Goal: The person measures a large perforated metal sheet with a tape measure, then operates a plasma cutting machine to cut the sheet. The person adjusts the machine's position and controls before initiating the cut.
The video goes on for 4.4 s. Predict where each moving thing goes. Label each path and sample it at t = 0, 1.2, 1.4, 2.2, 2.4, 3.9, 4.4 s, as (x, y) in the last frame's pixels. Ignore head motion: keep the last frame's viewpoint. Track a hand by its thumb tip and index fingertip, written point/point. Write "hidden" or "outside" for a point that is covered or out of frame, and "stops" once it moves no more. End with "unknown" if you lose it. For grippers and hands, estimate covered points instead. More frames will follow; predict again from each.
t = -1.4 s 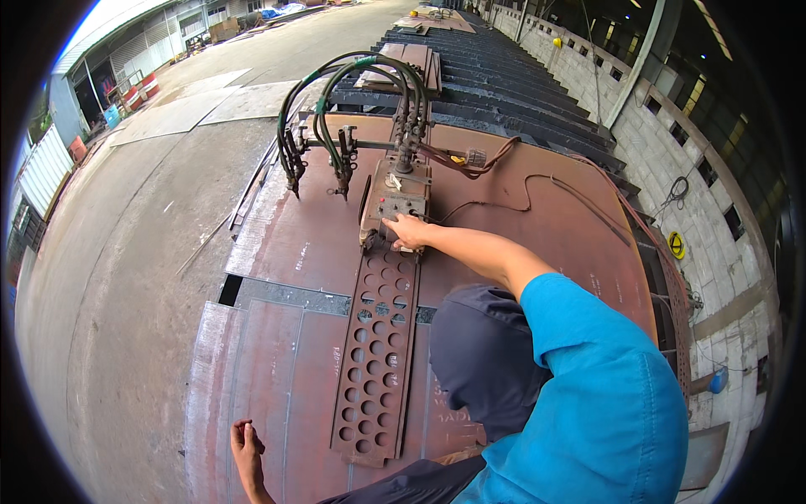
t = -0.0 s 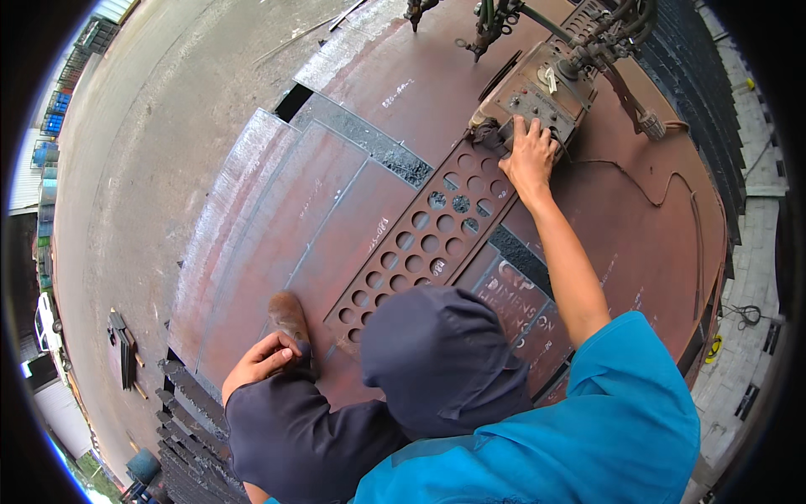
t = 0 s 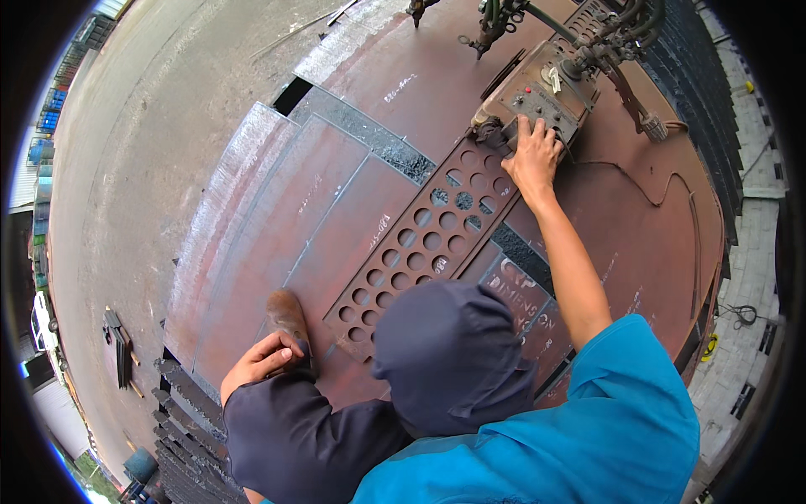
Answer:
gas cutting machine: (544, 94) (496, 158) (482, 160) (469, 178) stops
left hand: (290, 350)/(297, 355) (369, 304)/(376, 312) (376, 287)/(382, 299) (398, 263)/(407, 267) (408, 259)/(413, 266) stops
right hand: (512, 159)/(524, 119) (460, 256)/(478, 204) (451, 260)/(469, 208) (432, 283)/(448, 231) (433, 283)/(450, 232) (431, 283)/(446, 231) (433, 276)/(444, 229)

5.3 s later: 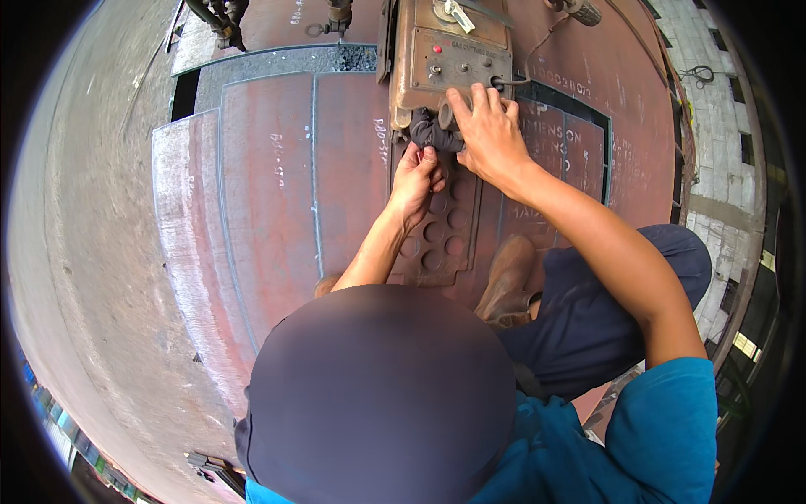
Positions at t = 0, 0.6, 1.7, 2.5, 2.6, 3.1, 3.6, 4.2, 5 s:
gas cutting machine: (453, 38) (452, 36) (451, 34) (451, 34) (450, 35) (460, 32) (448, 41) (426, 63) (416, 67)
red twin gas hoses: outside outside outside outside outside outside outside outside (586, 2)
thin brown power cable: (542, 44) (542, 44) (542, 44) (542, 44) (542, 44) (542, 44) (542, 44) (515, 55) (535, 53)
left hand: (433, 143)/(429, 154) (432, 143)/(428, 155) (435, 145)/(434, 150) (436, 144)/(434, 149) (435, 144)/(433, 148) (435, 143)/(434, 151) (423, 149)/(420, 159) (409, 172)/(404, 182) (414, 179)/(399, 185)
right hand: (465, 146)/(453, 91) (466, 148)/(454, 91) (464, 150)/(455, 94) (465, 148)/(455, 93) (464, 149)/(453, 93) (468, 147)/(455, 93) (547, 127)/(545, 130) (567, 5)/(565, 16) (566, 13)/(563, 17)

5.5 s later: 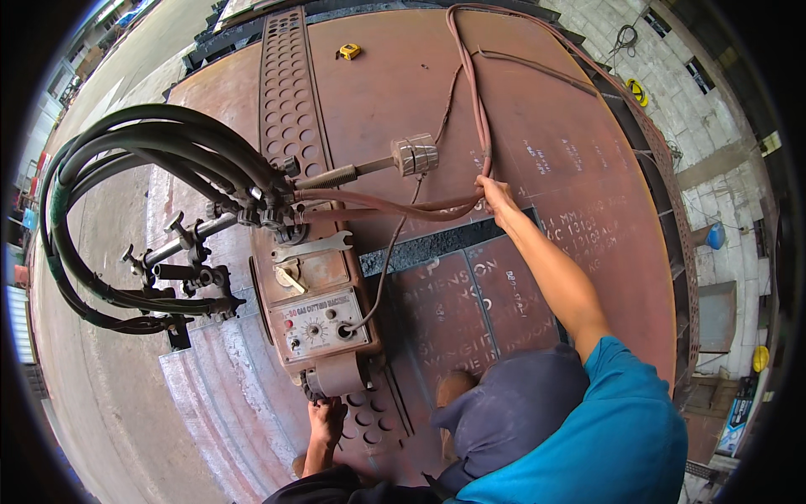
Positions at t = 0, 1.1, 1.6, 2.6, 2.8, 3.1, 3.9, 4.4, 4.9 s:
gas cutting machine: (310, 290) (316, 278) (315, 274) (315, 279) (315, 279) (316, 278) (318, 275) (316, 266) (319, 267)
red twin gas hoses: (486, 170) (490, 222) (471, 229) stops
left hand: (327, 395)/(327, 400) (336, 380)/(341, 379) (345, 371)/(345, 363) (347, 366)/(347, 359) (349, 368)/(347, 357) (350, 368)/(350, 354) (358, 366)/(353, 350) (362, 356)/(355, 339) (365, 353)/(358, 339)
right hand: (476, 179)/(478, 191) (497, 219)/(508, 218) (353, 387)/(328, 351) (336, 369)/(327, 340) (336, 370)/(327, 342) (335, 370)/(327, 342) (340, 368)/(330, 339) (341, 361)/(329, 332) (343, 360)/(333, 330)

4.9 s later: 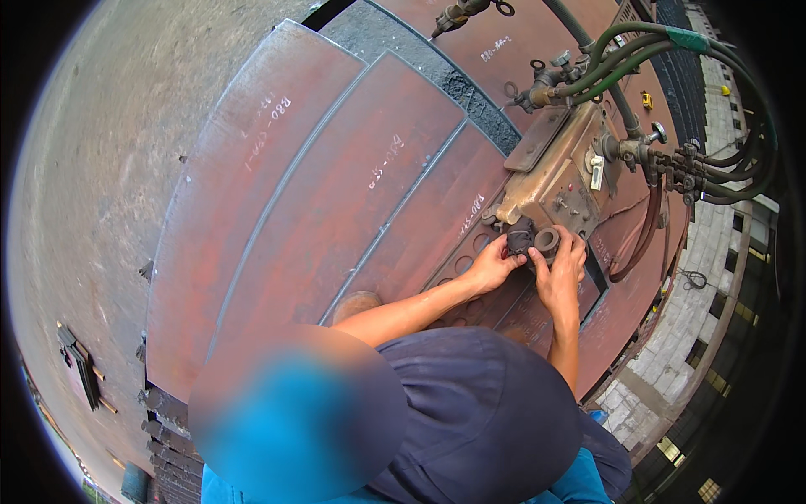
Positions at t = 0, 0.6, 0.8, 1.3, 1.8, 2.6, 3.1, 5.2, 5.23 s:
left hand: (526, 257)/(526, 242) (522, 263)/(521, 247) (518, 261)/(518, 245) (484, 231)/(485, 252) (675, 157)/(653, 150) (682, 117)/(650, 114) (684, 124)/(651, 111) (589, 183)/(579, 156) (583, 187)/(573, 160)
right hand: (533, 251)/(558, 227) (531, 257)/(555, 232) (528, 256)/(552, 231) (621, 288)/(612, 275) (668, 206)/(653, 212) (698, 172)/(670, 174) (689, 138)/(668, 146) (744, 225)/(740, 213) (745, 236)/(742, 225)

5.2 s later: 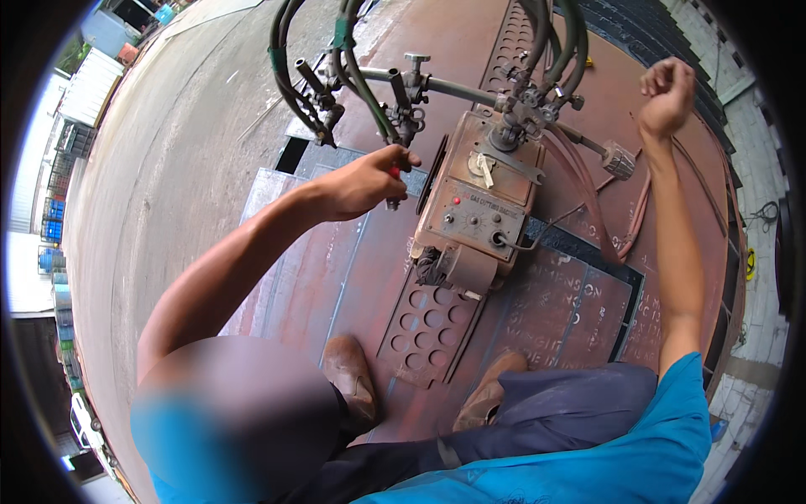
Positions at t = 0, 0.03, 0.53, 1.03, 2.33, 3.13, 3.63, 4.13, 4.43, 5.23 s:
small red lighter: (394, 176) (377, 187) (304, 274) (334, 247) (362, 152) (363, 155) (356, 159) (299, 229) outside hidden
left hand: (411, 187)/(412, 170) (395, 194)/(397, 178) (296, 264)/(315, 262) (365, 322)/(368, 321) (368, 339)/(365, 338) (367, 338)/(364, 338) (366, 338)/(363, 337) (359, 316)/(364, 318) (401, 164)/(406, 168) (523, 64)/(521, 68)
right hand: (678, 67)/(662, 60) (680, 73)/(664, 65) (307, 289)/(291, 267) (327, 251)/(334, 242) (354, 148)/(361, 150) (352, 155)/(361, 156) (345, 159)/(356, 162) (304, 224)/(298, 216) unknown

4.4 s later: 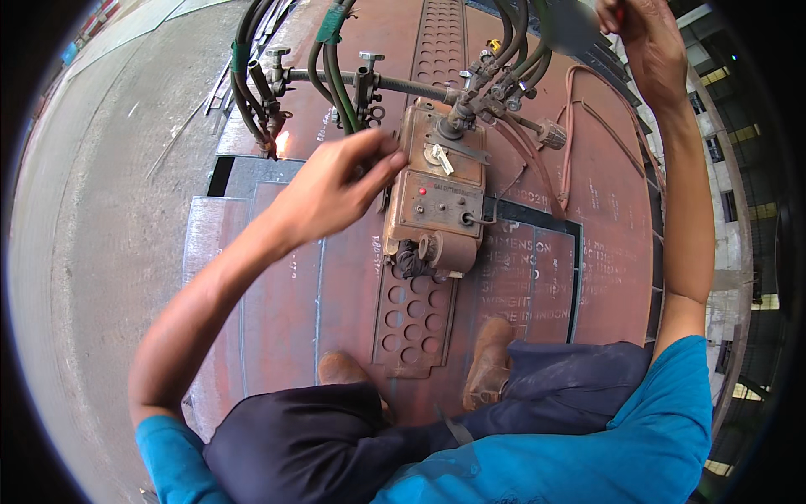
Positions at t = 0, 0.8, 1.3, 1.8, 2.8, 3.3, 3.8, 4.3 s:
left hand: (404, 158)/(397, 163) (476, 58)/(468, 61) (475, 59)/(471, 62) (474, 58)/(468, 64) (474, 59)/(460, 58) (477, 60)/(461, 61) (478, 60)/(458, 65) (479, 60)/(457, 67)
right hand: outside (523, 59)/(517, 62) (524, 63)/(520, 63) (522, 58)/(519, 64) stops

